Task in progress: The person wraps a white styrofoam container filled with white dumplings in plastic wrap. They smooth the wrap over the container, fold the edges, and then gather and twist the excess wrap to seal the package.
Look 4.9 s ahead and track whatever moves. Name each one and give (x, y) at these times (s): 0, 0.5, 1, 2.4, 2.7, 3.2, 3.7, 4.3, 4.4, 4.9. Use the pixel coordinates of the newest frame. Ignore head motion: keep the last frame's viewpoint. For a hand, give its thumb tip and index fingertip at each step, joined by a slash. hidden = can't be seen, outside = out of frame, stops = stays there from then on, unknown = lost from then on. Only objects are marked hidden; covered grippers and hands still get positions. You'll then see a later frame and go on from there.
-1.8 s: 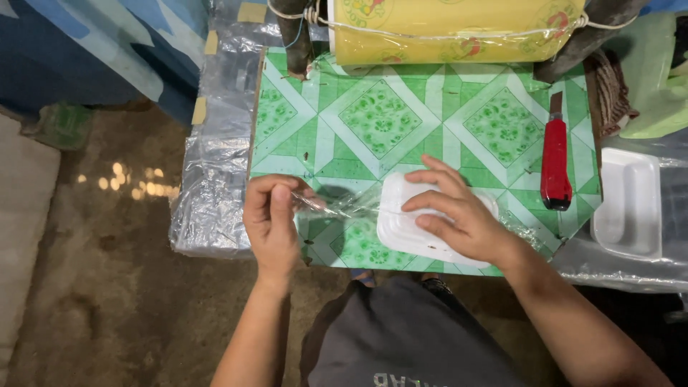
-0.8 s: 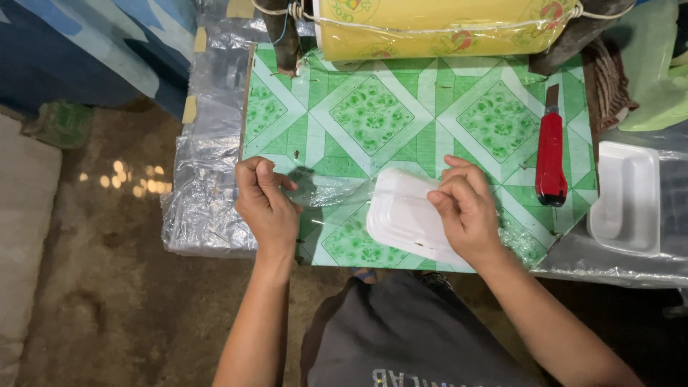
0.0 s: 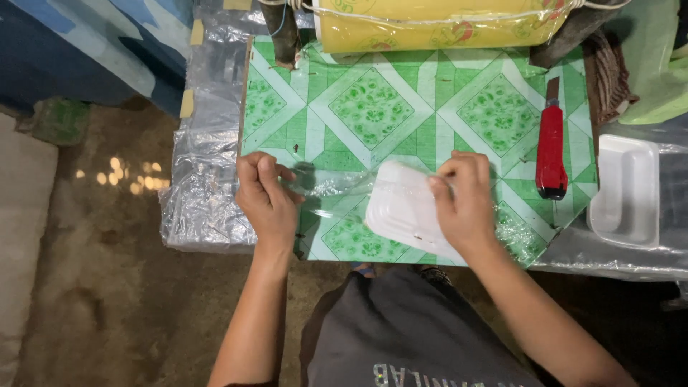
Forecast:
white foam tray of food in clear plastic wrap: (425, 213) (424, 209) (422, 211) (426, 212) (426, 215) (424, 213) (427, 212) (431, 212) (431, 212) (447, 197)
left hand: (260, 162)/(275, 164) (265, 203)/(276, 195) (260, 198)/(276, 191) (373, 243)/(381, 200) (302, 197)/(306, 197) (309, 166)/(306, 170) (310, 157)/(303, 168) (251, 144)/(246, 150) (259, 140)/(250, 137) (449, 221)/(454, 182)
right hand: (432, 177)/(441, 176) (380, 208)/(383, 187) (390, 218)/(390, 218) (386, 230)/(392, 221) (389, 221)/(403, 221) (405, 200)/(412, 207) (405, 172)/(422, 169) (545, 186)/(557, 172) (589, 204)/(606, 190) (564, 245)/(579, 237)

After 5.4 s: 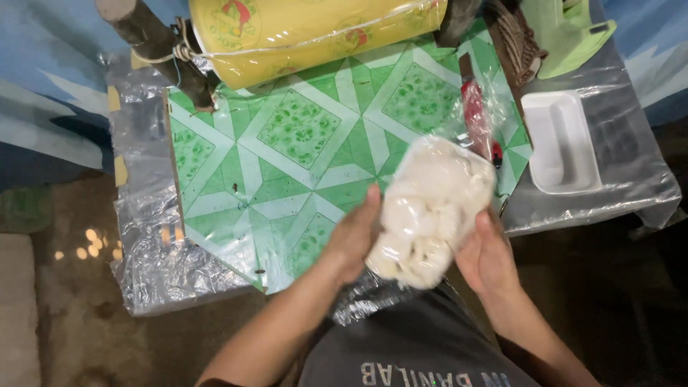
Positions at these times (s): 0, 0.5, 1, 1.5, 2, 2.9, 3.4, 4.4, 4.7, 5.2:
white foam tray of food in clear plastic wrap: (432, 212) (426, 231) (420, 221) (402, 203) (414, 194) (402, 189) (409, 194) (411, 188) (414, 199) (406, 201)
left hand: (381, 180)/(391, 204) (383, 199)/(388, 202) (383, 193)/(393, 212) (374, 155)/(378, 155) (415, 174)/(393, 151) (386, 153)/(403, 161) (374, 169)/(396, 161) (382, 162)/(382, 143) (376, 64)/(376, 35) (414, 48)/(394, 75)
right hand: (483, 202)/(458, 172) (485, 183)/(426, 169) (467, 166)/(409, 165) (465, 167)/(412, 166) (459, 175)/(452, 155) (452, 170)/(447, 152) (480, 145)/(437, 137) (413, 202)/(428, 155) (405, 221)/(429, 168) (402, 231)/(404, 181)

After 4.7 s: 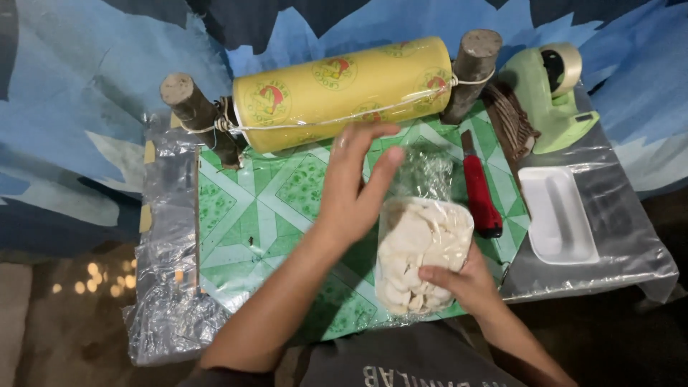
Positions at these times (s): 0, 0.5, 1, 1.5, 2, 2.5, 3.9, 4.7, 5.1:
white foam tray of food in clear plastic wrap: (423, 256) (418, 256) (419, 270) (421, 269) (419, 273) (417, 272) (424, 257) stops
left hand: (400, 150)/(400, 125) (433, 140)/(415, 159) (431, 112)/(413, 140) (387, 114)/(384, 131) (428, 164)/(431, 151) (447, 142)/(448, 158) (408, 125)/(416, 131) (405, 160)/(442, 134) (472, 153)/(477, 153)
right hand: (415, 279)/(438, 228) (415, 290)/(416, 241) (411, 299)/(408, 262) (413, 300)/(414, 255) (411, 303)/(408, 266) (410, 303)/(411, 258) (431, 274)/(441, 226) (427, 274)/(429, 231) (424, 274)/(431, 233)

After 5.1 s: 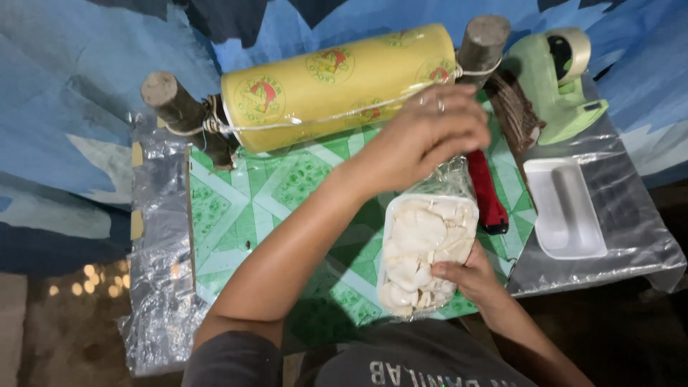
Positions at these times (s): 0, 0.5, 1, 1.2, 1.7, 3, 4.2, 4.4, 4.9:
left hand: (483, 146)/(488, 147) (440, 87)/(442, 58) (436, 184)/(436, 185) (441, 181)/(440, 194) (420, 196)/(436, 184) (440, 183)/(447, 177) (460, 166)/(472, 173) (464, 167)/(481, 181) (463, 204)/(448, 202)
right hand: (429, 270)/(436, 228) (427, 266)/(434, 222) (429, 269)/(435, 223) (469, 261)/(440, 222) (483, 210)/(471, 192) (435, 257)/(438, 210) (441, 277)/(457, 222) (436, 271)/(451, 216) (430, 262)/(443, 217)

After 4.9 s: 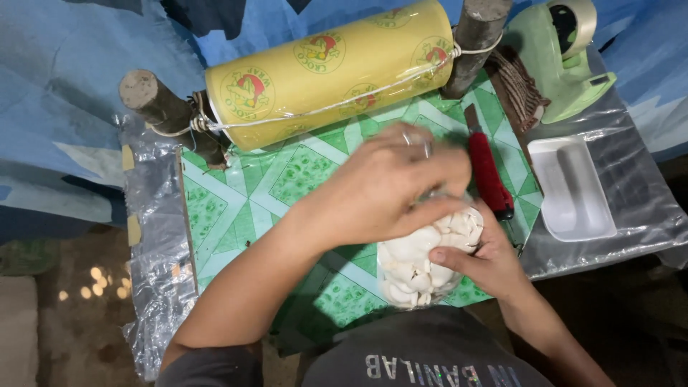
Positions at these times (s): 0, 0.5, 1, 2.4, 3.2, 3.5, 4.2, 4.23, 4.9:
white foam tray of food in clear plastic wrap: (428, 253) (429, 253) (428, 259) (424, 258) (428, 261) (431, 263) (428, 265) (429, 265) (425, 273)
left hand: (472, 201)/(455, 199) (427, 215)/(407, 169) (430, 197)/(415, 211) (423, 197)/(419, 203) (422, 197)/(406, 212) (425, 198)/(424, 207) (388, 131)/(395, 137) (408, 149)/(409, 139) (490, 198)/(464, 201)
right hand: (436, 255)/(447, 209) (438, 258)/(447, 203) (490, 217)/(489, 185) (474, 180)/(453, 199) (474, 261)/(452, 181) (535, 165)/(539, 159) (467, 200)/(452, 207) (468, 200)/(451, 206) (482, 204)/(464, 216)

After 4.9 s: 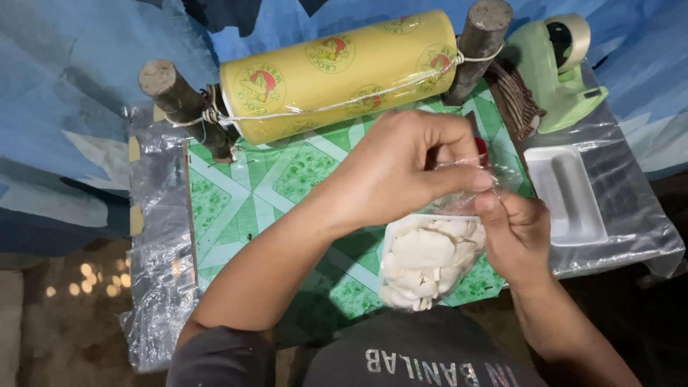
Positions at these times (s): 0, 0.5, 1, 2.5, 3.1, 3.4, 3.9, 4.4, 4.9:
left hand: (494, 182)/(469, 185) (457, 231)/(450, 186) (448, 197)/(420, 215) (451, 181)/(436, 208) (432, 145)/(447, 145) (436, 140)/(461, 157) (430, 152)/(483, 153) (448, 119)/(461, 137) (504, 138)/(469, 145)
right hand: (483, 197)/(464, 211) (471, 192)/(451, 210) (481, 181)/(488, 181) (458, 207)/(461, 179) (503, 184)/(456, 191) (494, 182)/(458, 201) (501, 185)/(453, 205) (512, 193)/(458, 202) (489, 181)/(455, 206)

